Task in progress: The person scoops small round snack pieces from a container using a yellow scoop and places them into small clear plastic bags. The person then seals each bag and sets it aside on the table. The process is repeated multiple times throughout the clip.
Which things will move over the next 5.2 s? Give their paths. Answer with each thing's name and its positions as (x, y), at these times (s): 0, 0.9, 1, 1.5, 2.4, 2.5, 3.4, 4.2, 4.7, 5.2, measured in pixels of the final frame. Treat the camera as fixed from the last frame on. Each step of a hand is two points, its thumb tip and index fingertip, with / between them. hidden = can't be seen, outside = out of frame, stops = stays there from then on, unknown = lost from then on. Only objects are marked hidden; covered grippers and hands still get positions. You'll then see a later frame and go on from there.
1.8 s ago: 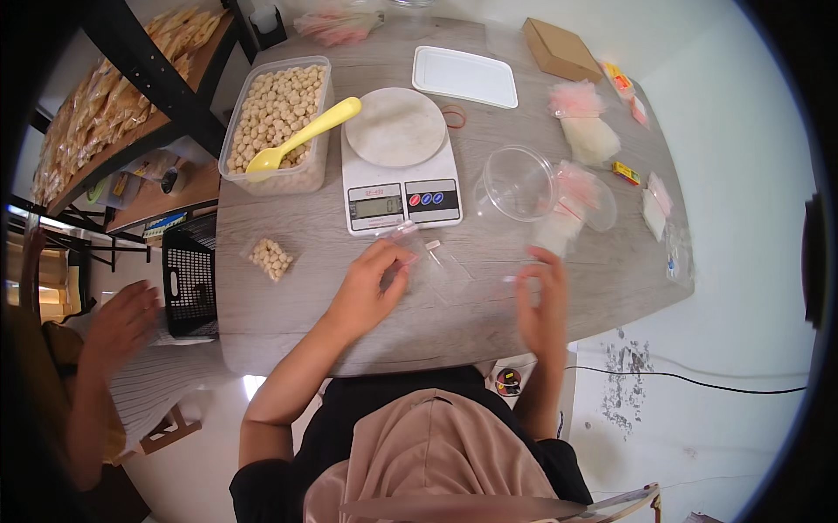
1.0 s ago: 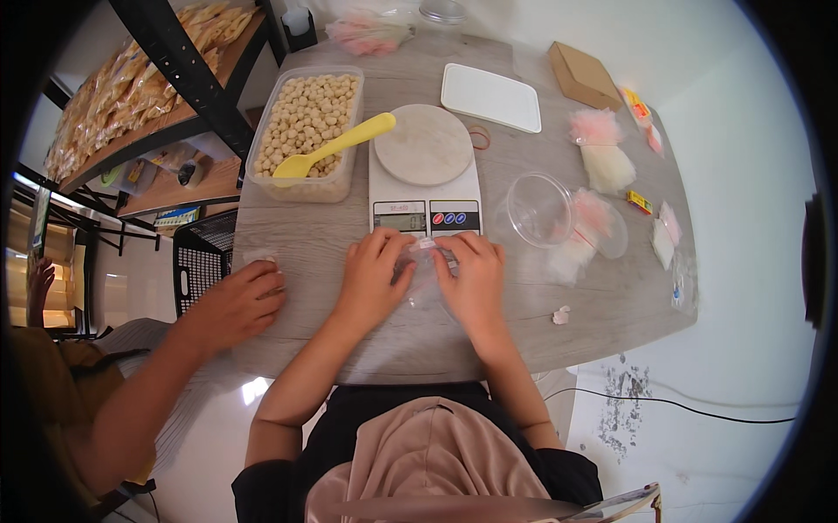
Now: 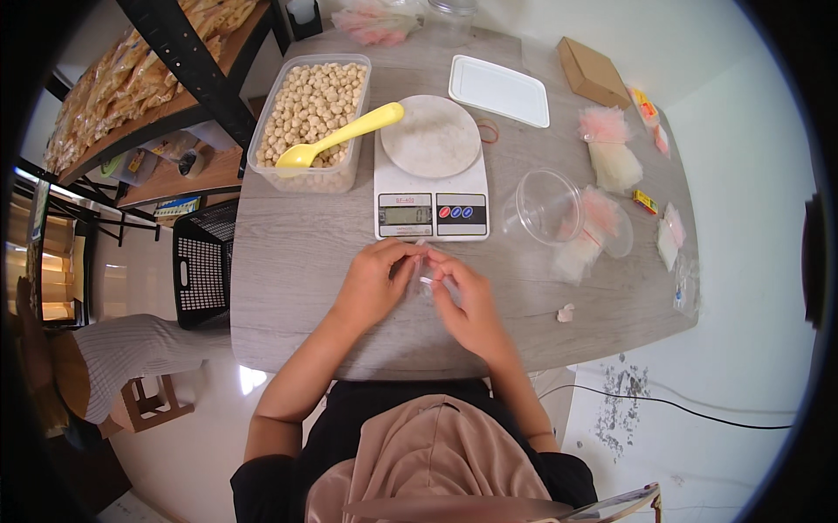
small clear zip bag: (424, 277) (435, 297) (434, 298) (427, 301) (448, 293) (455, 291) (396, 266) (399, 297) (400, 309) (423, 329)
left hand: (414, 262)/(421, 250) (429, 312)/(431, 282) (423, 314)/(431, 286) (413, 320)/(430, 300) (436, 307)/(433, 301) (441, 306)/(436, 301) (363, 237)/(362, 252) (390, 295)/(384, 274) (382, 313)/(392, 295) (410, 333)/(411, 323)
right hand: (435, 282)/(439, 273) (459, 291)/(455, 278) (454, 292)/(449, 284) (445, 288)/(449, 286) (455, 310)/(456, 303) (464, 308)/(463, 300) (562, 319)/(569, 312) (422, 284)/(421, 271) (418, 281)/(418, 276) (425, 275)/(422, 269)

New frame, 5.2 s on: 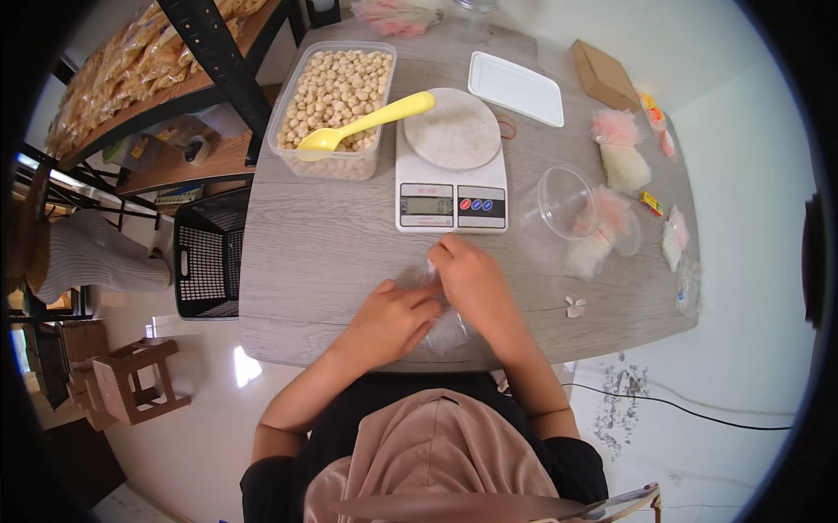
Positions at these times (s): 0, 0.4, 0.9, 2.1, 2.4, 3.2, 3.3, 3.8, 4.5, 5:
small clear zip bag: hidden hidden (461, 284) (438, 280) (437, 266) (434, 268) (434, 267) (458, 269) (451, 270) (444, 265)
left hand: (426, 324)/(428, 315) (419, 325)/(417, 318) (438, 313)/(439, 299) (431, 275)/(434, 263) (431, 261)/(432, 244) (429, 262)/(435, 249) (430, 261)/(436, 248) (424, 265)/(426, 249) (429, 278)/(433, 252) (434, 279)/(437, 250)
right hand: (443, 267)/(439, 260) (447, 289)/(446, 282) (581, 313)/(586, 310) (451, 267)/(449, 251) (452, 255)/(453, 239) (451, 254)/(450, 240) (451, 254)/(451, 242) (498, 278)/(501, 271) (469, 281)/(473, 253) (451, 285)/(452, 246)

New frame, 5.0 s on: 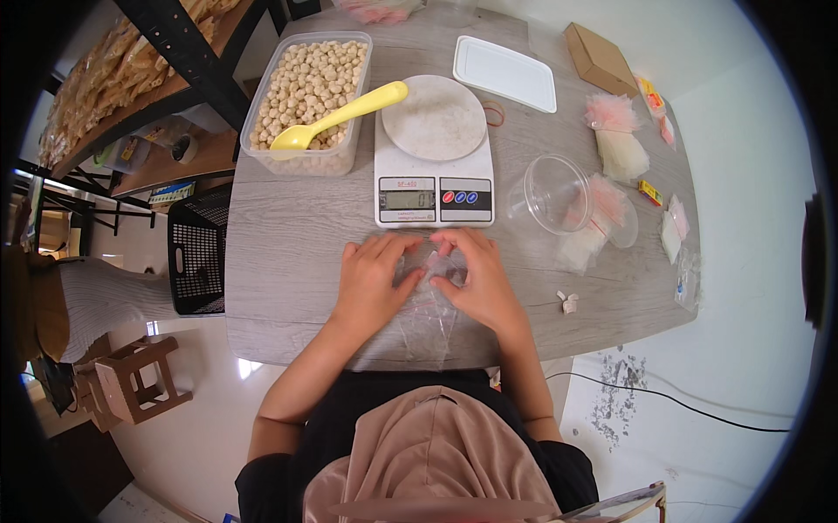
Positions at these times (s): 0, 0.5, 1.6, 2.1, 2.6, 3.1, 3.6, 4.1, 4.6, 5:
small clear zip bag: (427, 261) (393, 273) (389, 283) (392, 251) (365, 203) (355, 187) (296, 173) (282, 174) (289, 180) (304, 169)
small clear zip bag: (427, 331) (427, 331) (427, 331) (427, 331) (404, 332) (441, 292) stops
left hand: (418, 275)/(419, 245) (417, 283)/(419, 279) (420, 292)/(426, 277) (413, 257)/(415, 210) (354, 194)/(346, 146) (334, 182)/(328, 155) (291, 166)/(281, 163) (286, 184)/(264, 168) (313, 196)/(282, 147) (282, 205)/(265, 161)
right hand: (436, 280)/(436, 240) (444, 264)/(445, 248) (441, 267)/(442, 265) (569, 303)/(578, 297) (412, 334)/(405, 296) (423, 224)/(424, 169) (302, 160)/(306, 130) (292, 151)/(294, 152) (298, 176)/(292, 168) (324, 161)/(332, 150)

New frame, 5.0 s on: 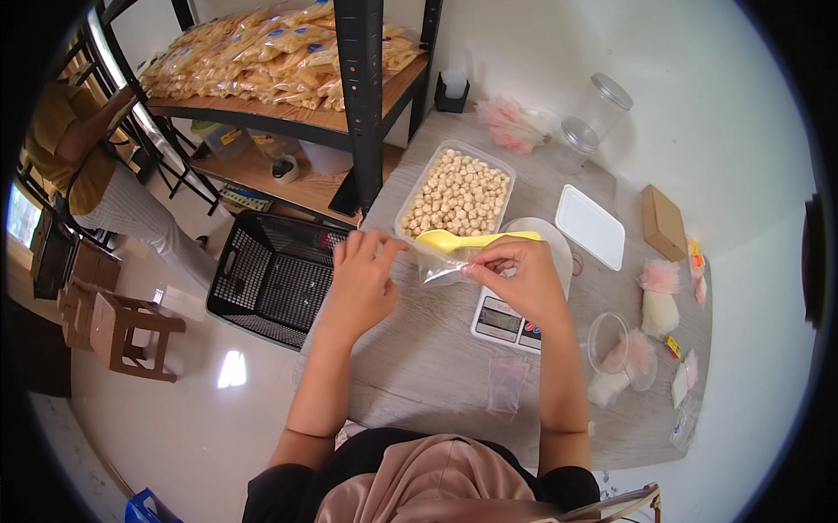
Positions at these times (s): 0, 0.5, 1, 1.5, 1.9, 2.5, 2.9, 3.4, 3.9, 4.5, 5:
yellow plastic scoop: (478, 241) (478, 241) (478, 241) (524, 202) (514, 235) (497, 244) (507, 212) (500, 236) (509, 252) (487, 250) (478, 243)
small clear zip bag: (443, 269) (443, 292) (411, 260) (381, 242) (389, 239) (402, 249) (397, 245) (393, 252) (384, 235) (390, 241) (404, 241)
left hand: (401, 285)/(404, 244) (453, 316)/(450, 270) (432, 280)/(415, 240) (399, 245)/(390, 218) (406, 247)/(393, 214) (420, 256)/(403, 223) (416, 250)/(399, 219) (419, 251)/(403, 221) (399, 241)/(387, 210) (412, 252)/(394, 212) (423, 261)/(406, 217)
right hand: (465, 272)/(469, 263) (447, 296)/(460, 284) (517, 231)/(539, 213) (542, 212)/(545, 203) (536, 244)/(539, 240) (528, 240)/(530, 236) (521, 192)/(525, 188) (519, 218)/(526, 213) (534, 248)/(544, 252) (505, 244)/(517, 250) (513, 243)/(522, 250)

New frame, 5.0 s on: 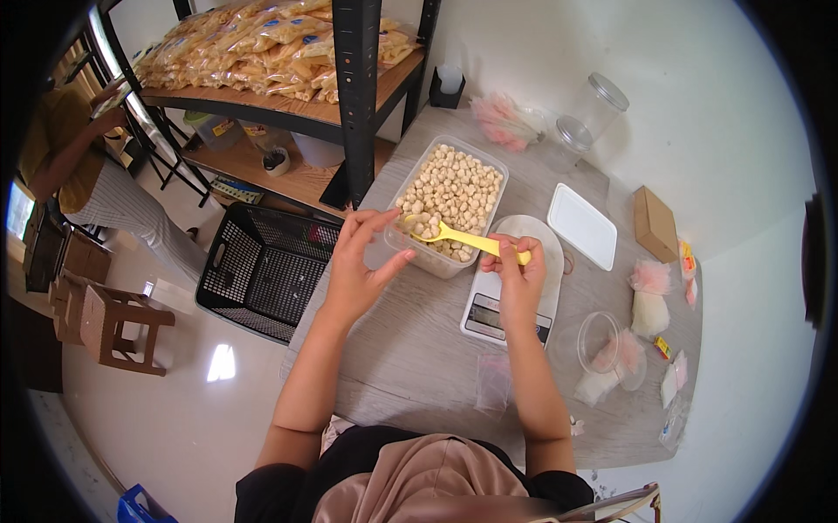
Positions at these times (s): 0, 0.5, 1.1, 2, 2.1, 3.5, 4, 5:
yellow plastic scoop: (469, 239) (490, 228) (479, 190) (474, 250) (472, 250) (513, 167) (533, 152) (483, 238)
small clear zip bag: (394, 237) (406, 241) (420, 223) (379, 223) (379, 223) (444, 195) (441, 197) (413, 194)
left hand: (413, 257)/(397, 212) (424, 263)/(410, 209) (445, 239)/(426, 175) (392, 230)/(383, 201) (392, 229)/(382, 201) (468, 213)/(450, 159) (463, 210)/(447, 166) (421, 190)/(421, 159)
right hand: (505, 241)/(513, 248) (534, 215)/(537, 211) (501, 162)/(504, 149) (496, 239)/(502, 235) (495, 240)/(501, 237) (528, 141)/(530, 134) (549, 124)/(553, 107) (509, 229)/(511, 227)

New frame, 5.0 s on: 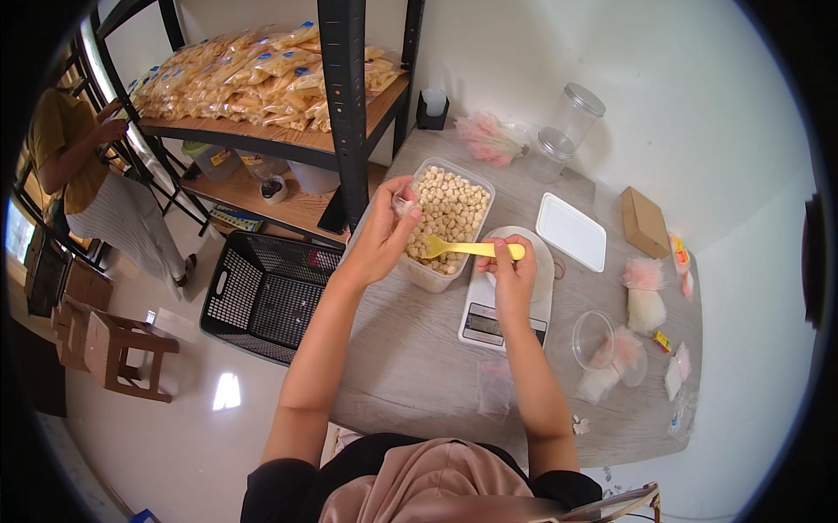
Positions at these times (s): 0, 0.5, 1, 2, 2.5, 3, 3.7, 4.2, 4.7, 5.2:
yellow plastic scoop: (471, 248) (508, 216) (501, 189) (487, 227) (470, 242) stops
small clear zip bag: (405, 213) (415, 220) (428, 221) (412, 210) (415, 222) (462, 245) (491, 284) (487, 272) (489, 242) (483, 242)
left hand: (412, 209)/(411, 181) (432, 225)/(428, 194) (443, 238)/(432, 196) (415, 199)/(413, 167) (436, 229)/(438, 207) (471, 261)/(473, 223) (491, 271)/(491, 258) (484, 254)/(486, 251) (469, 225)/(475, 216) (461, 227)/(472, 217)
right hand: (497, 240)/(499, 238) (545, 210)/(547, 206) (522, 167)/(525, 161) (525, 212)/(528, 208) (493, 226)/(510, 214) (478, 241)/(479, 232) (506, 268)/(509, 264) (497, 255)/(504, 236) (475, 222)/(471, 204) (468, 221)/(463, 205)

